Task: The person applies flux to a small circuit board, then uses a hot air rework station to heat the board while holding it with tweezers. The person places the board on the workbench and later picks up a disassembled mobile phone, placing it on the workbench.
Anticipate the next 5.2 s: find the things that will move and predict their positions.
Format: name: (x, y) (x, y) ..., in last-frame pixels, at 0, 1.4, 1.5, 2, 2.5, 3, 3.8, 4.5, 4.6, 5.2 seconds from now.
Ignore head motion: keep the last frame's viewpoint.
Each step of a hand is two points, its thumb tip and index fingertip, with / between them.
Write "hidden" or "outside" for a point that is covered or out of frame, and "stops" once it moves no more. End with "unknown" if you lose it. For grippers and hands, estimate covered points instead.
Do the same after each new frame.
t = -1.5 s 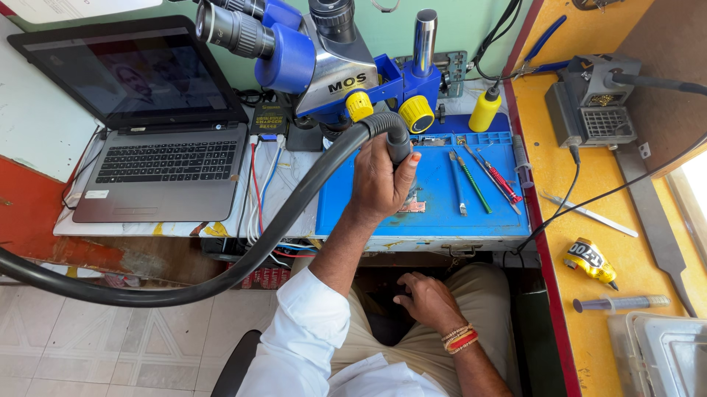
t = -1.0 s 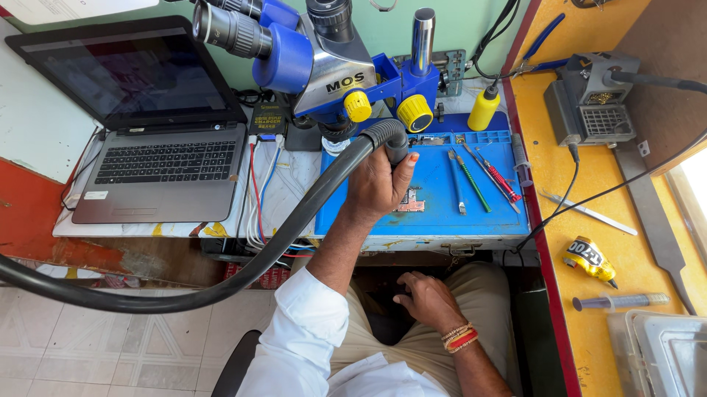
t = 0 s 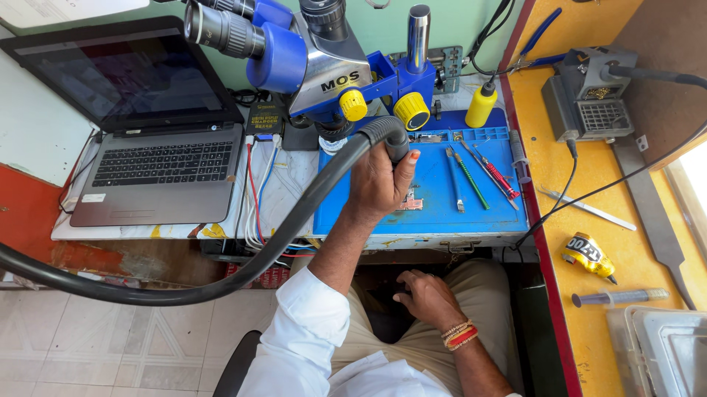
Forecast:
grey hot air gun with black hose: (397, 151) (405, 147) (403, 147) (403, 152) (414, 156) (412, 150) (407, 152) (410, 158) (404, 158) (385, 159)
left hand: (417, 155)/(403, 140) (425, 149)/(414, 139) (422, 151)/(410, 140) (423, 156)/(409, 147) (433, 162)/(421, 151) (431, 155)/(419, 148) (428, 158)/(414, 145) (430, 165)/(418, 153) (424, 165)/(412, 155) (405, 165)/(390, 150)

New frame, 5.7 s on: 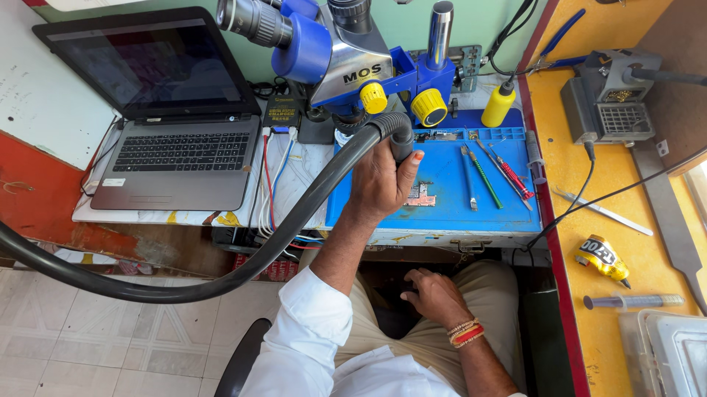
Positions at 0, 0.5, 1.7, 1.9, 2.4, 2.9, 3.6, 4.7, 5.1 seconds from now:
grey hot air gun with black hose: (400, 150) (397, 148) (400, 143) (399, 144) (410, 147) (424, 148) (315, 195) (189, 253) (216, 242)
small circuit board: (418, 196) (418, 196) (418, 196) (418, 196) (418, 196) (418, 196) (418, 196) (394, 184) (416, 197)
left hand: (419, 157)/(405, 137) (417, 152)/(403, 137) (419, 149)/(406, 135) (419, 147)/(407, 138) (430, 149)/(418, 141) (442, 154)/(429, 138) (312, 209)/(306, 183) (172, 268)/(161, 254) (202, 259)/(200, 237)
right hand: (402, 296)/(408, 279) (403, 296)/(407, 279) (404, 295)/(409, 278) (403, 297)/(409, 279) (404, 296)/(408, 279) (404, 295)/(410, 277) (394, 289)/(402, 279) (395, 192)/(397, 147) (430, 214)/(425, 165)

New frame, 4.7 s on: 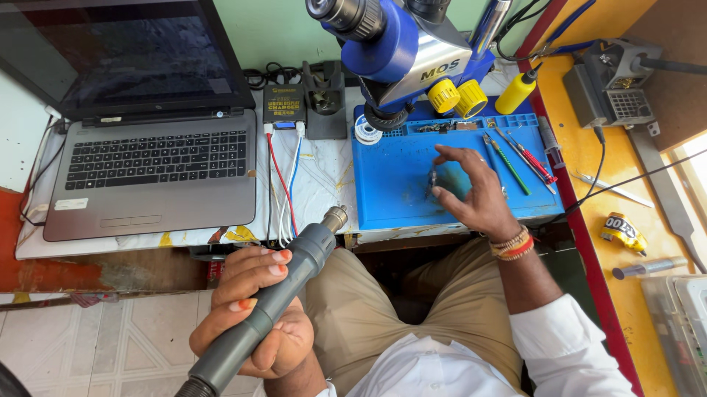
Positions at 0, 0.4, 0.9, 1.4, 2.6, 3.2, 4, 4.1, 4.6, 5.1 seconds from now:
grey hot air gun with black hose: (274, 298) (311, 280) (431, 191) (446, 163) (448, 172) (460, 173) (473, 174) stops
small circuit board: (434, 182) (448, 192) stops
left hand: (263, 321)/(238, 304) (309, 306)/(283, 277) (451, 203)/(436, 182) (463, 162)/(445, 147) (467, 172)/(449, 160) (479, 177)/(462, 160) (496, 181)/(476, 163) (491, 180)/(470, 160) (495, 180)/(476, 161) (495, 179)/(476, 158)
right hand: (437, 190)/(439, 144) (464, 208)/(462, 160) (453, 256)/(461, 236) (439, 271)/(437, 258) stops

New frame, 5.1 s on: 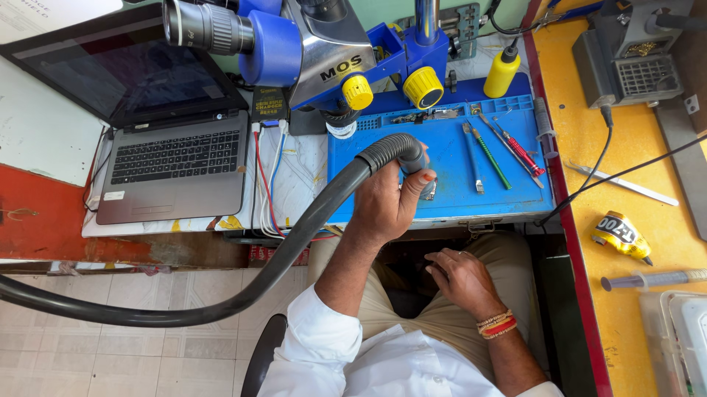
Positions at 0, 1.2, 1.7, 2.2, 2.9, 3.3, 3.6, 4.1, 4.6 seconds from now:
grey hot air gun with black hose: (415, 165) (423, 157) (431, 149) (430, 144) (423, 141) (410, 142) (407, 142) (400, 139) (404, 136)
left hand: (434, 174)/(424, 151) (442, 163)/(429, 142) (450, 157)/(435, 138) (451, 152)/(433, 137) (443, 147)/(429, 132) (429, 146)/(413, 132) (426, 146)/(410, 128) (417, 143)/(401, 127) (422, 140)/(407, 125)

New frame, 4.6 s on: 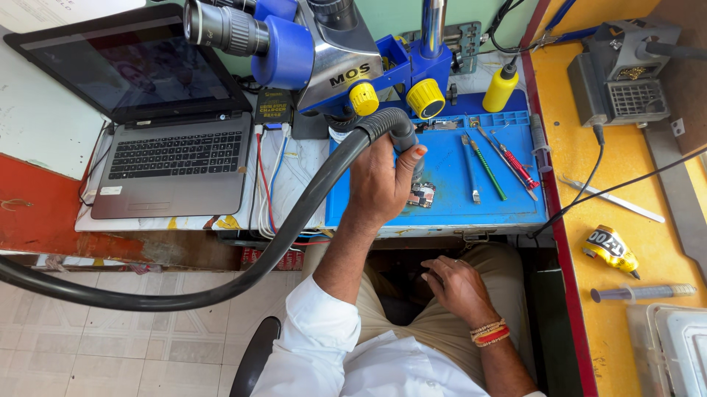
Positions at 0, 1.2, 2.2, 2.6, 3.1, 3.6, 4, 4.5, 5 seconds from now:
grey hot air gun with black hose: (405, 144) (400, 147) (395, 149) (389, 153) (388, 153) (392, 155) (395, 156) (401, 157) (407, 161)
left hand: (423, 149)/(409, 134) (416, 150)/(404, 137) (413, 153)/(401, 138) (407, 155)/(393, 144) (405, 156)/(392, 143) (409, 158)/(396, 148) (412, 158)/(401, 147) (417, 160)/(407, 151) (424, 164)/(415, 152)

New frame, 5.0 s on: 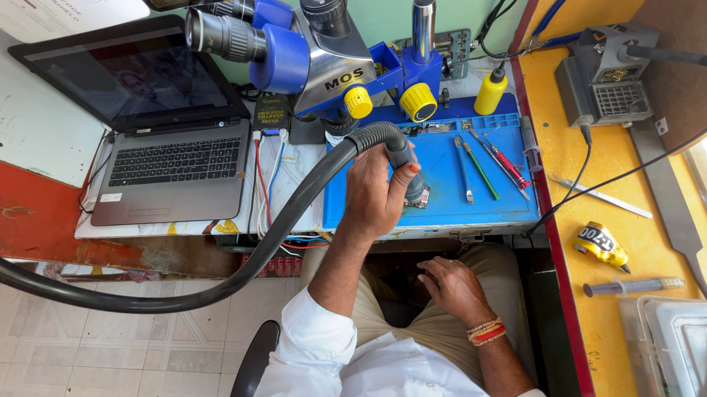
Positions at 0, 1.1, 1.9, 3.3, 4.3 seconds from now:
grey hot air gun with black hose: (402, 162) (417, 165) (414, 163) (395, 156) (387, 156)
left hand: (418, 164)/(409, 153) (432, 168)/(423, 156) (431, 164)/(420, 151) (415, 160)/(401, 145) (404, 160)/(391, 145)

